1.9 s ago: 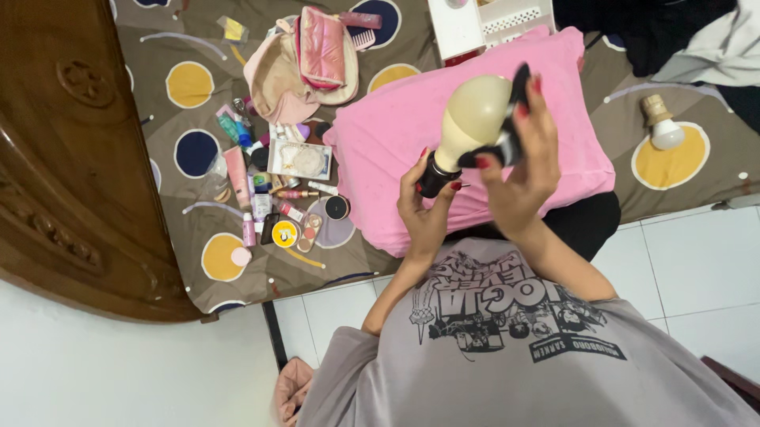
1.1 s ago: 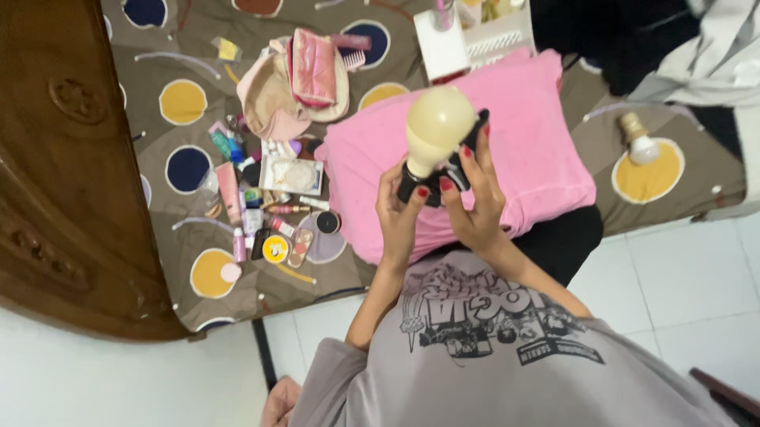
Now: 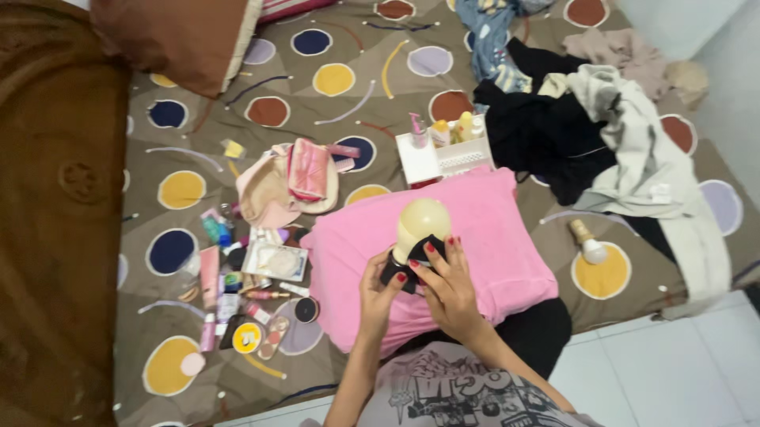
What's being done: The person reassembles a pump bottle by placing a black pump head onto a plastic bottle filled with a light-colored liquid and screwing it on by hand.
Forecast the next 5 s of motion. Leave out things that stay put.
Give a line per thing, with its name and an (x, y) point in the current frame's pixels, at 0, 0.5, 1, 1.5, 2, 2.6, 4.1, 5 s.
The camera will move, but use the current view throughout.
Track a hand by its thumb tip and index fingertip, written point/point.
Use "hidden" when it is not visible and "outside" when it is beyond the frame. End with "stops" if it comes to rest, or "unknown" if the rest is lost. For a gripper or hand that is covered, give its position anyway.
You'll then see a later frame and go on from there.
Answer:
large cream light bulb: (422, 225) (428, 223) (446, 207) (422, 181) (426, 178) (407, 173) (420, 203) (443, 200)
black plug-in bulb socket: (397, 273) (403, 277) (403, 249) (397, 240) (395, 239) (389, 230) (401, 251) (408, 247)
black sock with pale stripes: (426, 254) (421, 248) (468, 219) (438, 187) (426, 210) (407, 224) (438, 196) (435, 244)
left hand: (404, 274)/(395, 249) (412, 277)/(403, 253) (417, 258)/(403, 228) (406, 243)/(395, 217) (408, 242)/(391, 215) (395, 235)/(385, 215) (414, 257)/(396, 230) (422, 253)/(403, 225)
right hand: (425, 279)/(417, 261) (426, 273)/(412, 260) (460, 228)/(469, 197) (437, 207)/(430, 186) (424, 230)/(411, 226) (410, 242)/(398, 238) (419, 230)/(426, 201) (445, 236)/(431, 219)

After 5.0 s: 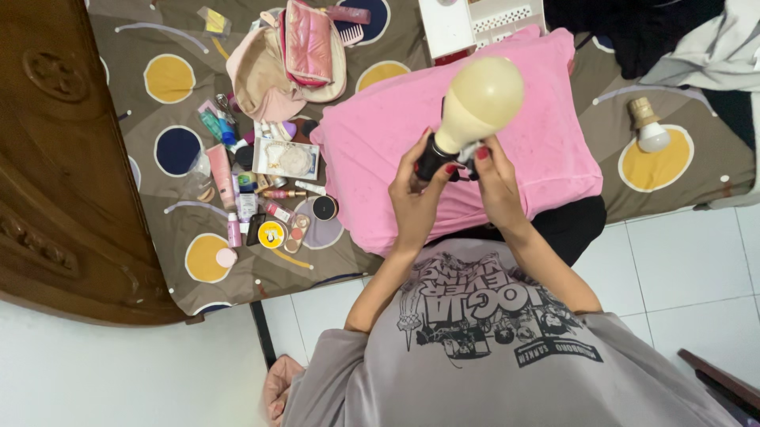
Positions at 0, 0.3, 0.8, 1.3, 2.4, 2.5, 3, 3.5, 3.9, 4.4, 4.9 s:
large cream light bulb: (481, 100) (435, 81) (441, 85) (430, 82) (380, 71) (375, 75) (394, 86) (414, 93) (483, 136) (506, 129) (479, 151)
black plug-in bulb socket: (435, 160) (419, 149) (420, 150) (414, 147) (403, 139) (399, 141) (409, 154) (368, 144) (410, 141) (440, 81) (457, 101)
black sock with pale stripes: (468, 158) (445, 149) (447, 159) (445, 150) (441, 161) (442, 164) (444, 169) (456, 182) (466, 205) stops
left hand: (450, 168)/(429, 134) (426, 154)/(406, 127) (423, 153)/(411, 126) (423, 151)/(405, 124) (398, 145)/(378, 109) (393, 143)/(371, 107) (404, 155)/(374, 117) (390, 154)/(309, 116) (413, 154)/(403, 101) (426, 121)/(391, 54) (461, 124)/(414, 36)
right hand: (481, 146)/(464, 125) (458, 170)/(443, 142) (446, 175)/(444, 155) (440, 176)/(436, 151) (442, 173)/(434, 159) (451, 173)/(445, 159) (449, 178)/(437, 167) (458, 182)/(456, 173) (530, 138)/(503, 79) (508, 169)/(541, 102) (515, 167)/(517, 95)

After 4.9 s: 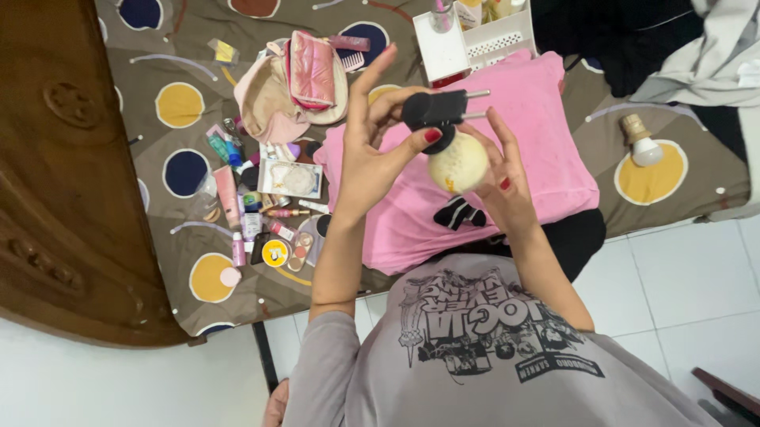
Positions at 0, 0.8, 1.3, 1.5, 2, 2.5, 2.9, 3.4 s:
large cream light bulb: (458, 164) (481, 145) (483, 156) (482, 146) (479, 157) (479, 154) (484, 152) (479, 156)
black plug-in bulb socket: (432, 116) (439, 99) (427, 125) (419, 112) (414, 109) (414, 118) (413, 118) (403, 122)
left hand: (438, 138)/(388, 58) (433, 112)/(398, 51) (423, 147)/(409, 79) (408, 125)/(400, 81) (391, 111)/(391, 79) (398, 124)/(389, 88) (396, 126)/(385, 92) (385, 129)/(376, 94)
right hand: (493, 177)/(495, 109) (455, 183)/(534, 124) (509, 175)/(477, 126) (496, 176)/(499, 115) (456, 189)/(523, 142) (519, 162)/(489, 116) (513, 165)/(503, 113) (476, 195)/(514, 117)

